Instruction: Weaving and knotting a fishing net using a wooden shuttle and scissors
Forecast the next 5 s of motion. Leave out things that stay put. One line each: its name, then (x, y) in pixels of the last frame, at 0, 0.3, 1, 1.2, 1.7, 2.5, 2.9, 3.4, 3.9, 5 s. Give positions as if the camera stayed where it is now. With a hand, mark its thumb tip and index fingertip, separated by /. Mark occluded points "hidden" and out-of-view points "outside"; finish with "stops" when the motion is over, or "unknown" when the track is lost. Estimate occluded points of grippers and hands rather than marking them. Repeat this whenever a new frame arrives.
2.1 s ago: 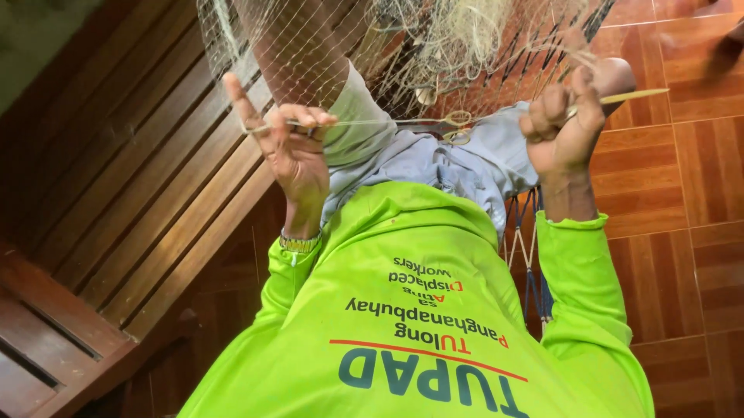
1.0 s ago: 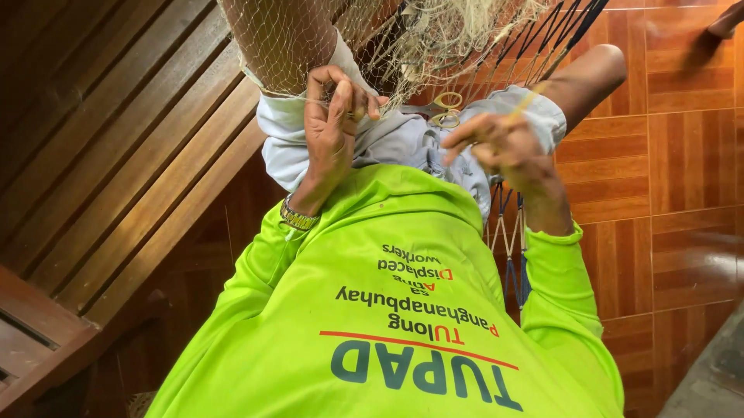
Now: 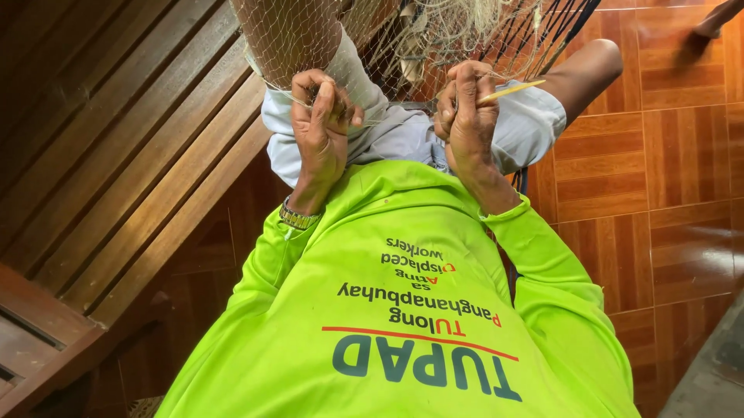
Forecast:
wooden netting shuttle: (500, 93) (504, 93) (517, 87) (522, 86) (519, 87) (508, 87) (505, 88) (483, 86) (502, 158) (450, 153)
left hand: (326, 88)/(327, 87) (323, 86)/(320, 83) (350, 83)/(351, 86) (349, 83)/(350, 83) (339, 83)/(345, 89) (360, 78)/(359, 92) (361, 83)/(355, 99) (355, 82)/(351, 99) (344, 81)/(344, 95) (351, 91)/(349, 107)
right hand: (464, 71)/(453, 78) (473, 65)/(459, 76) (483, 58)/(470, 70) (489, 57)/(474, 67) (486, 58)/(473, 68) (472, 62)/(462, 75) (469, 64)/(458, 77) (449, 96)/(444, 85) (433, 159)/(454, 126) (431, 115)/(426, 114)

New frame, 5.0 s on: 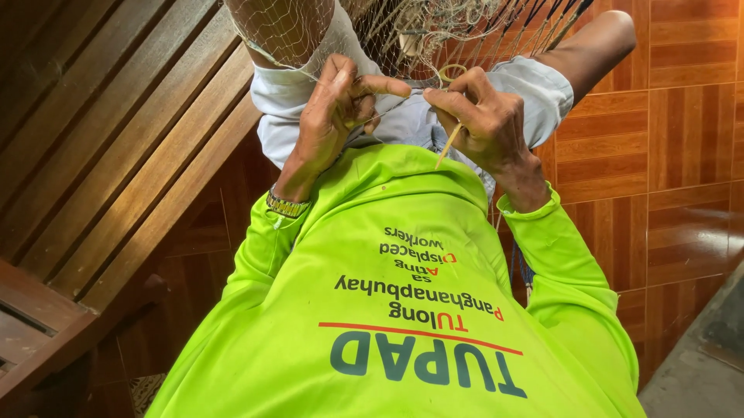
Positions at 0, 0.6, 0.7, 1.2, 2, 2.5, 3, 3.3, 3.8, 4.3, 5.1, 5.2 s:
wooden netting shuttle: (453, 136) (454, 108) (458, 105) (410, 109) (411, 109) (365, 109) (373, 125) (368, 118) (361, 108) (353, 98) (310, 115) (307, 112)
left hand: (347, 68)/(345, 85) (358, 79)/(356, 93) (354, 74)/(355, 91) (352, 73)/(350, 92) (350, 71)/(345, 90) (349, 77)/(360, 91) (267, 104)/(270, 90) (373, 114)/(373, 121) (369, 115)/(382, 122) (336, 104)/(362, 89) (349, 101)/(364, 110) (343, 97)/(359, 107)
right hand: (434, 95)/(428, 94) (439, 119)/(446, 80) (468, 109)/(467, 90) (422, 120)/(423, 117) (427, 122)/(423, 112) (390, 112)/(376, 101) (399, 108)/(389, 112) (378, 124)/(372, 107) (367, 126)/(354, 110) (418, 119)/(408, 108) (407, 125)/(399, 130) (413, 121)/(403, 127)

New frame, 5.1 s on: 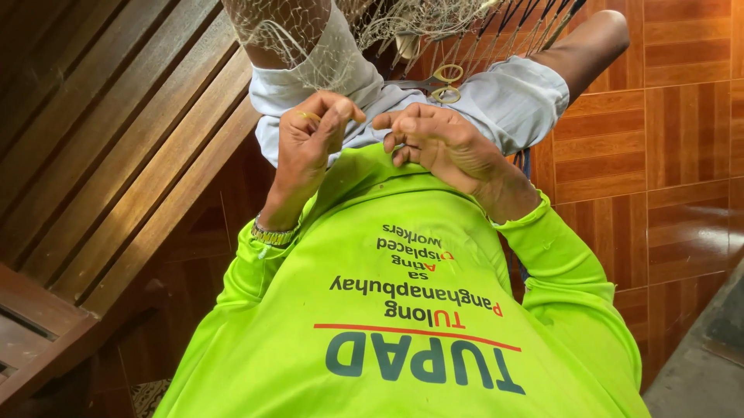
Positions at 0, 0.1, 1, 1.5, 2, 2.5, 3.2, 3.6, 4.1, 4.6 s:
wooden netting shuttle: (308, 118) (305, 115) (289, 111) (278, 121) (318, 174) (322, 175) (310, 169) (327, 176) (310, 175) (308, 176)
white mesh fishing net: (372, 26) (374, 28) (365, 25) (351, 22) (354, 25) (359, 24) (345, 35) (351, 32) stops
left hand: (347, 104)/(362, 113) (341, 100)/(357, 109) (315, 88)/(331, 107) (299, 100)/(309, 103) (357, 147)/(364, 132) (351, 143)/(357, 141) (343, 136)/(354, 137) (356, 147)/(362, 147) (336, 146)/(349, 146) (335, 146)/(347, 143)
right hand: (404, 126)/(397, 131) (411, 122)/(401, 128) (444, 102)/(436, 109) (436, 109)/(433, 107) (363, 154)/(357, 154) (343, 130)/(348, 134) (357, 125)/(337, 115) (359, 133)/(349, 135) (357, 100)/(345, 112) (346, 104)/(341, 115)

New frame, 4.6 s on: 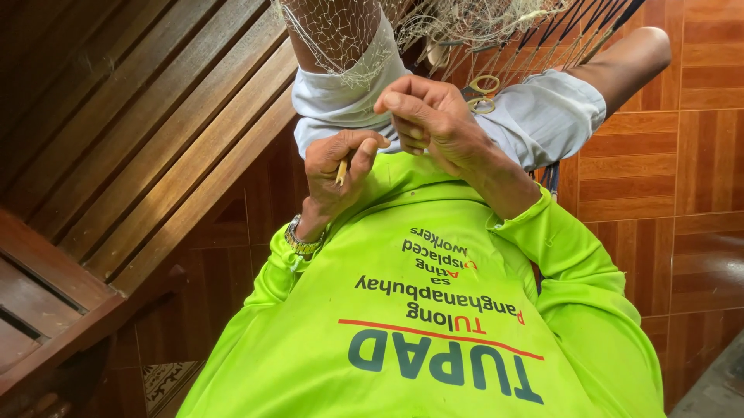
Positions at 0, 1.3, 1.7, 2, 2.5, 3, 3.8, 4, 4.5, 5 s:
wooden netting shuttle: (342, 171) (346, 169) (346, 170) (354, 172) (358, 169) (356, 168) (350, 161) (351, 162) stops
left hand: (372, 143)/(382, 141) (375, 141)/(389, 155) (370, 137)/(383, 140) (379, 140)/(390, 144) (389, 138)/(390, 139) (382, 137)/(392, 150) (390, 140)/(387, 166) (384, 144)/(396, 164) (387, 141)/(396, 160) (384, 143)/(399, 154)
right hand: (388, 101)/(380, 112) (377, 133)/(358, 114) (391, 122)/(360, 94) (379, 119)/(371, 112) (384, 125)/(385, 120) (387, 112)/(372, 118) (389, 138)/(384, 133) (407, 127)/(409, 132) (403, 130)/(384, 119) (412, 138)/(391, 124)

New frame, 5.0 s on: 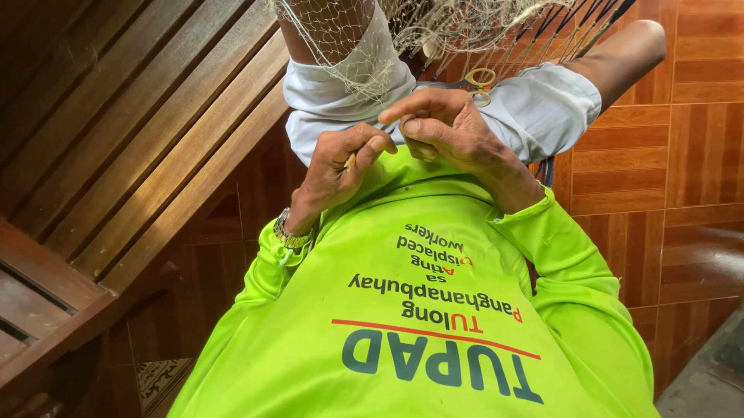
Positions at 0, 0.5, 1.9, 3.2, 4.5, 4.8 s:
wooden netting shuttle: (349, 160) (351, 164) (357, 166) (333, 171) (424, 124) (449, 148)
white mesh fishing net: (401, 28) (402, 27) (401, 27) (395, 21) outside outside
left hand: (380, 136)/(396, 148) (386, 139)/(391, 157) (384, 140)/(383, 147) (350, 141)/(364, 137) (394, 129)/(377, 83) (253, 19)/(288, 18)
right hand: (408, 131)/(387, 116) (386, 132)/(384, 129) (398, 115)/(404, 124) (378, 83)/(384, 89) (457, 100)/(445, 100) (429, 54)/(401, 52)

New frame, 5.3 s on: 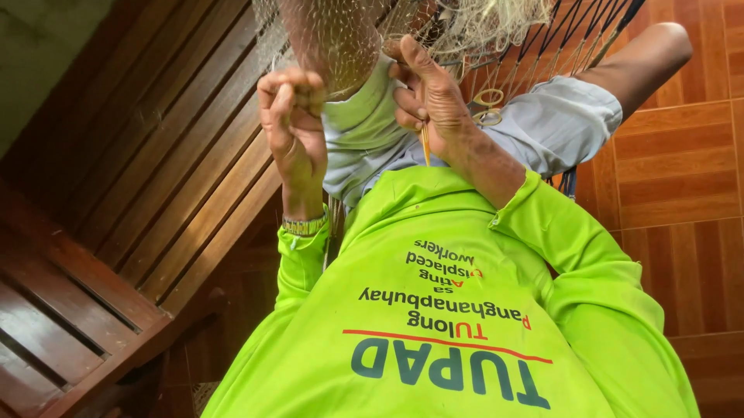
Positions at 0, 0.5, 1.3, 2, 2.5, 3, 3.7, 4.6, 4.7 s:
wooden netting shuttle: (425, 139) (513, 152) (543, 159) (592, 150) (687, 71) (647, 69) (631, 70) (653, 123) (576, 142)
white mesh fishing net: (395, 33) (420, 65) (441, 56) (413, 71) (411, 72) (403, 74) stops
left hand: (287, 92)/(286, 84) (348, 132)/(387, 95) (420, 84)/(420, 100) (399, 91)/(432, 92) (392, 96)/(425, 59) (419, 109)/(408, 118) (398, 97)/(400, 111) stops
right hand: (413, 44)/(390, 52) (517, 64)/(510, 72) (538, 72)/(532, 79) (618, 108)/(605, 120) (717, 111)/(723, 102) (621, 121)/(623, 80) (611, 99)/(593, 102) (586, 149)/(576, 117) (547, 152)/(520, 129)

